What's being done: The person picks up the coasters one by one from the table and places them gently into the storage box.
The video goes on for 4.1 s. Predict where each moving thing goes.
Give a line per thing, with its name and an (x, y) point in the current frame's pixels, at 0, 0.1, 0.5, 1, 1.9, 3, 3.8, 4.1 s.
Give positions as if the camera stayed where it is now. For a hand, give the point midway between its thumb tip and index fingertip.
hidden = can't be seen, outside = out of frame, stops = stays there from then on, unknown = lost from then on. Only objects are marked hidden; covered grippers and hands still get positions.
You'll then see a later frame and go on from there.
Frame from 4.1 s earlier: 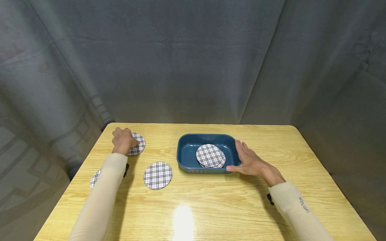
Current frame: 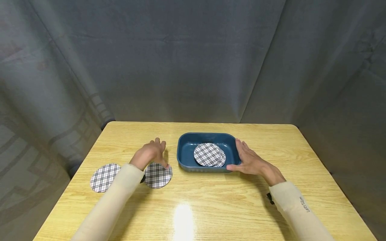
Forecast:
round white plaid coaster: (158, 175) (158, 175) (158, 175) (159, 173) (159, 172) (158, 168) (156, 159) (157, 150)
left hand: (167, 159) (165, 161) (160, 166) (161, 168) (162, 168) (158, 160) (154, 149) (153, 140)

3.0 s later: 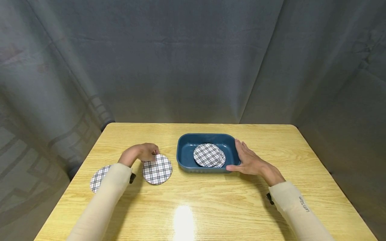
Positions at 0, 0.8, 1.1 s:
round white plaid coaster: (157, 169) (156, 160) (156, 151)
left hand: (158, 161) (154, 150) (153, 141)

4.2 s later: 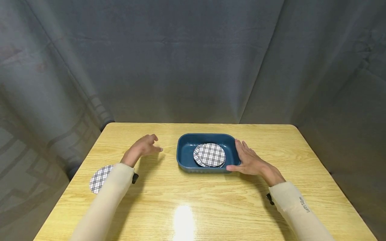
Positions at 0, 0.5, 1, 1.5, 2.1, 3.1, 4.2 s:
round white plaid coaster: (104, 179) (104, 179) (104, 179) (104, 179) (109, 179) (120, 170) hidden
left hand: (161, 145) (131, 157) (118, 173) (117, 175) (115, 172) (119, 161) unknown

